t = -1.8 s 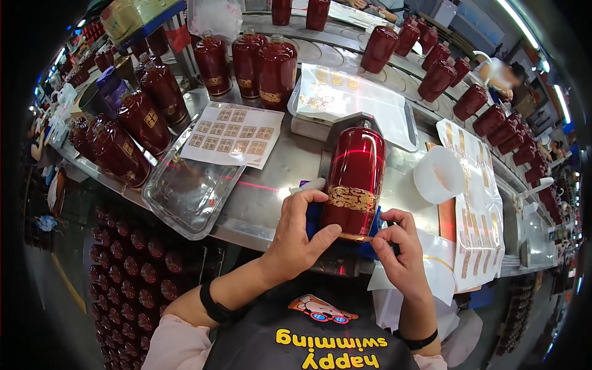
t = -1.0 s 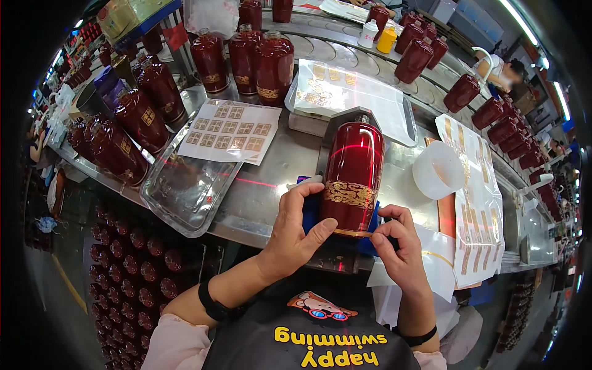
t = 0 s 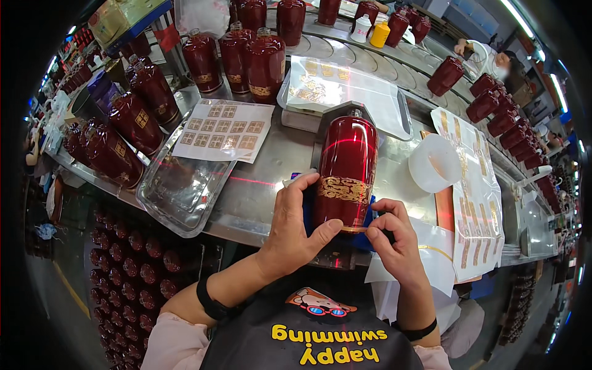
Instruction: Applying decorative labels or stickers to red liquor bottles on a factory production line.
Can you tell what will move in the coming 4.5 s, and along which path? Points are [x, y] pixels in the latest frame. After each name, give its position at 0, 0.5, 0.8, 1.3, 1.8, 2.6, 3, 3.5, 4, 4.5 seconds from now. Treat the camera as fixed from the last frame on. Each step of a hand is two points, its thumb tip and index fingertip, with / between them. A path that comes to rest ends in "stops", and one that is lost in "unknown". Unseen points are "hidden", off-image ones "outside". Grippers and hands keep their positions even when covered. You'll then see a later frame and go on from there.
thin gold strip decal: [351, 228] [348, 228] [350, 228] [353, 228] [354, 228] [345, 227] [337, 226] [352, 232] [356, 236] [357, 236]
right hand: [369, 232]/[370, 231] [360, 233]/[370, 235] [361, 229]/[372, 234] [365, 228]/[375, 233] [365, 228]/[375, 233] [369, 222]/[366, 227] [356, 230]/[365, 230] [363, 237]/[370, 235] [367, 240]/[370, 241] [364, 245]/[370, 242]

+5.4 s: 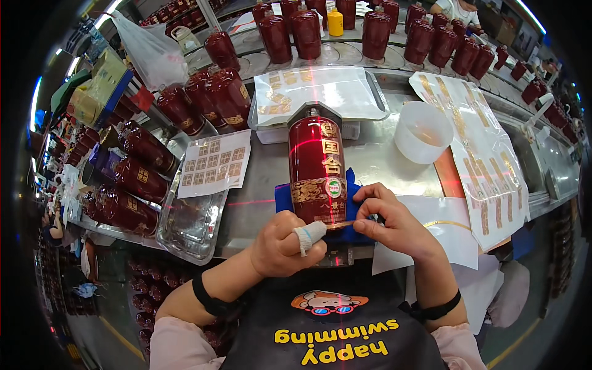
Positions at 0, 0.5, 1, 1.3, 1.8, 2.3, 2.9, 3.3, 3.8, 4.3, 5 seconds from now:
left hand: [314, 247]/[320, 247] [323, 243]/[331, 241] [324, 242]/[332, 241] [321, 243]/[327, 241] [312, 240]/[314, 242] [300, 244]/[300, 245] [307, 249]/[309, 248] [310, 246]/[316, 252] [321, 241]/[327, 248] [320, 243]/[328, 245] [325, 242]/[337, 238]
right hand: [355, 230]/[360, 226] [356, 231]/[361, 226] [355, 231]/[360, 226] [354, 230]/[360, 226] [359, 237]/[366, 233] [358, 244]/[369, 235] [364, 235]/[373, 233] [361, 229]/[370, 229] [360, 228]/[368, 228] [358, 228]/[366, 227] [358, 227]/[361, 227]

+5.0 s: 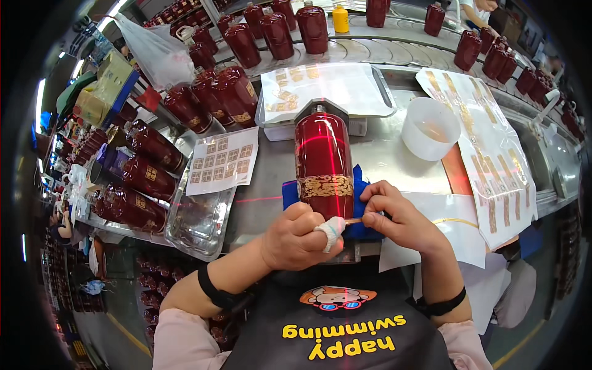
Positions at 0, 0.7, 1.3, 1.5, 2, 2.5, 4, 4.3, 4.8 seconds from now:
thin gold strip decal: [352, 221] [349, 221] [350, 222] [347, 222] [352, 220] [351, 221] [344, 221] stops
left hand: [330, 238]/[342, 234] [327, 240]/[336, 235] [330, 240]/[338, 233] [326, 241]/[330, 237] [333, 237]/[342, 234] [332, 239]/[337, 239] [321, 243]/[328, 242] [313, 244]/[316, 245] [325, 229]/[331, 222]
right hand: [363, 224]/[367, 224] [359, 228]/[369, 224] [359, 227]/[368, 224] [359, 227]/[365, 223] [359, 226]/[364, 221] [358, 226]/[364, 221] [355, 225]/[362, 221] [351, 232]/[357, 223] [351, 232]/[358, 222]

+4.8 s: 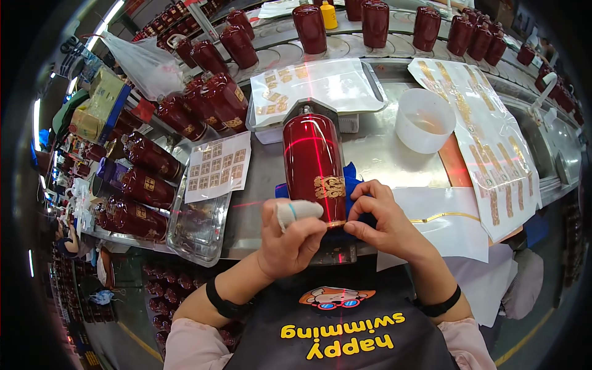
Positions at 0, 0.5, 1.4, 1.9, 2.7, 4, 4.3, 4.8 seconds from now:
thin gold strip decal: [335, 224] [336, 223] [319, 226] [328, 223] [321, 224] stops
green squeegee: hidden hidden hidden [359, 221] [356, 223] [363, 221] [369, 218] [338, 256]
left hand: [319, 230]/[324, 224] [326, 226]/[315, 206] [324, 247]/[337, 246] [313, 239]/[312, 219] [328, 229]/[302, 184] [337, 226]/[300, 173] [327, 229]/[292, 177] [331, 228]/[290, 168]
right hand: [346, 232]/[353, 221] [346, 232]/[353, 222] [346, 232]/[353, 222] [362, 206]/[364, 187] [351, 211]/[356, 198] [358, 212]/[362, 201] [364, 209]/[368, 198] [350, 262]/[332, 257]

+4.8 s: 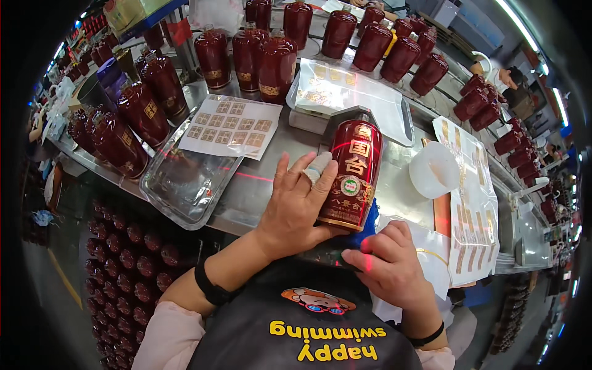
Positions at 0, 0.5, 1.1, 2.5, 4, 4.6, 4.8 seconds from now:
green squeegee: [352, 257] [362, 242] [385, 236] [372, 232] [367, 229] [368, 229] [354, 252]
left hand: [339, 230]/[334, 162] [342, 231]/[334, 163] [336, 233]/[317, 162] [335, 224]/[317, 166] [328, 231]/[316, 166] [339, 231]/[329, 169] [336, 232]/[320, 168]
right hand: [358, 266]/[350, 257] [361, 254]/[363, 238] [383, 231]/[386, 222] [372, 221]/[373, 218] [363, 220]/[368, 211] [364, 233]/[374, 218] [362, 262]/[361, 250]

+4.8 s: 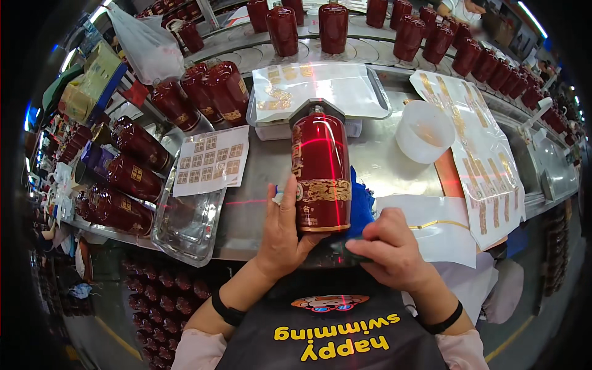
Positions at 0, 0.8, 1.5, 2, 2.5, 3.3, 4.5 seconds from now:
green squeegee: [348, 252] [352, 243] [388, 218] [388, 217] [400, 201] hidden [355, 198]
square gold decal: [211, 142] [211, 142] [211, 142] [214, 133] [240, 137] [329, 155] [326, 153]
left hand: [328, 234]/[290, 178] [331, 237]/[293, 176] [201, 149]/[198, 140] [213, 132]/[209, 131] [279, 146]/[276, 145] [314, 142]/[302, 135] [323, 154]/[298, 127]
right hand: [361, 259]/[352, 250] [356, 255]/[353, 239] [383, 220]/[390, 208] [381, 218]/[389, 208] [401, 198]/[400, 174] [361, 193]/[333, 159] [357, 182]/[354, 162]

